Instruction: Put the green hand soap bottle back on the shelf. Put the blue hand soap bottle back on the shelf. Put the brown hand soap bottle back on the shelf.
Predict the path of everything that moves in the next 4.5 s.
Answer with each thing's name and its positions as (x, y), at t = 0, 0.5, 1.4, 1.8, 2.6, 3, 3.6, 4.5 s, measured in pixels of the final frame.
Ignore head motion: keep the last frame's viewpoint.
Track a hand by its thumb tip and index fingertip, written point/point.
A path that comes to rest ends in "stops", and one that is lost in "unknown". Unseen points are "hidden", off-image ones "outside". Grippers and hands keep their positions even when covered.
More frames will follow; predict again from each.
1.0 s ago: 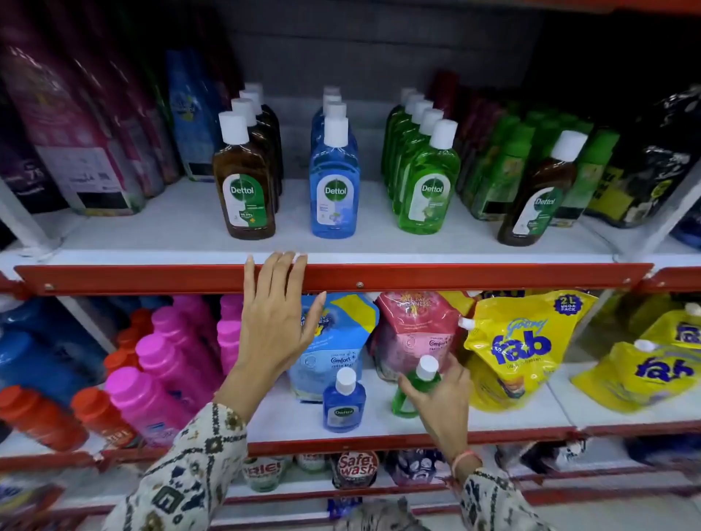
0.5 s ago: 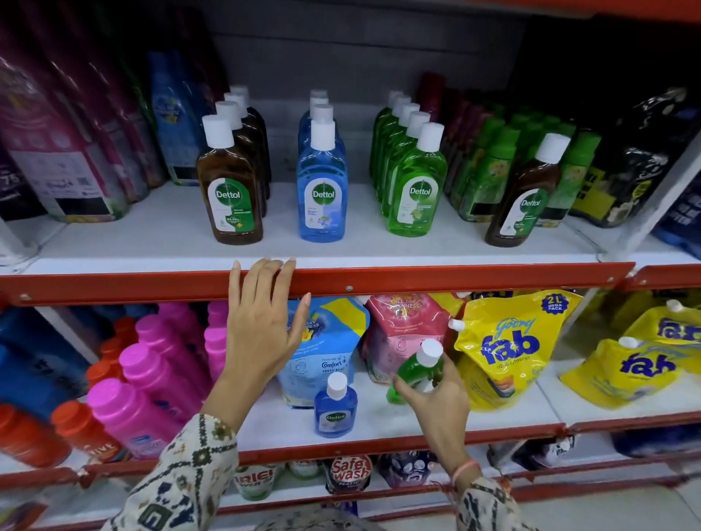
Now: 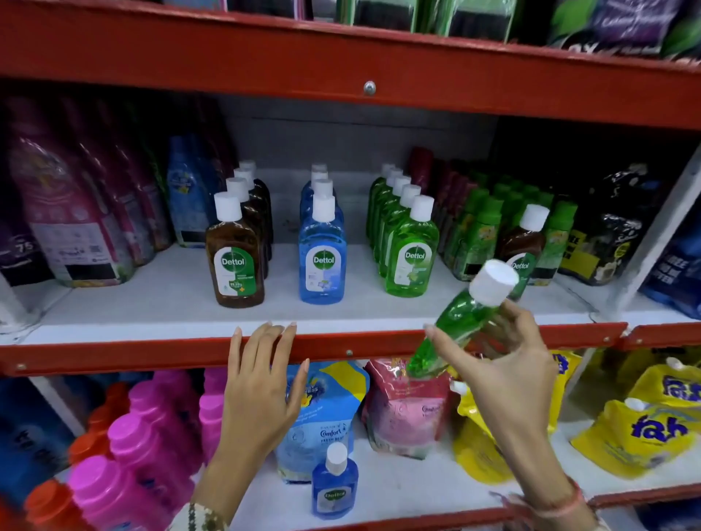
green Dettol bottle: (460, 321) (432, 268) stops
blue Dettol bottle: (334, 482) (334, 482) (334, 482) (333, 479) (355, 367) (325, 260) (322, 272) (323, 273)
left hand: (302, 360)/(288, 328) (302, 360)/(291, 328) (273, 353)/(256, 313) (266, 351)/(250, 319) (266, 355)/(250, 317) (266, 358)/(252, 320) (268, 358)/(252, 319) (268, 349)/(245, 326)
right hand: (430, 331)/(485, 293) (413, 260)/(446, 243) (357, 375)/(382, 353) (302, 481)/(353, 465) (321, 382)/(377, 341) (298, 256)/(351, 231) (296, 263)/(343, 251) (492, 278)/(543, 275)

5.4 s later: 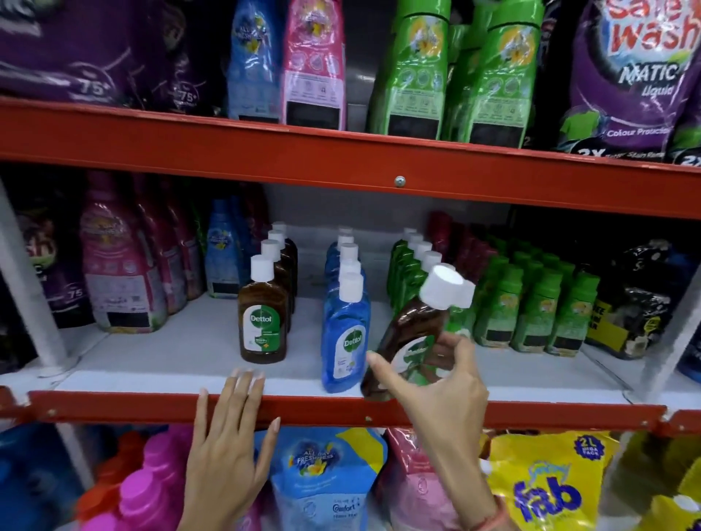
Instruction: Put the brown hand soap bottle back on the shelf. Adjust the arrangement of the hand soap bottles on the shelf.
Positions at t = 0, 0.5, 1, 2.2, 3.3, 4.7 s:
green Dettol bottle: (460, 315) (460, 315) (460, 315) (460, 315) (460, 315) (449, 339)
brown Dettol bottle: (412, 336) (252, 329) (253, 334) stops
left hand: (275, 417)/(257, 378) (206, 416)/(194, 372) (205, 411)/(202, 368) (203, 368)/(224, 334) (306, 334)/(330, 330) (423, 330)/(427, 341)
right hand: (371, 359)/(428, 333) (215, 348)/(275, 325) (215, 351)/(279, 333) (340, 345)/(322, 342) (386, 340)/(367, 349) (494, 329)/(455, 349)

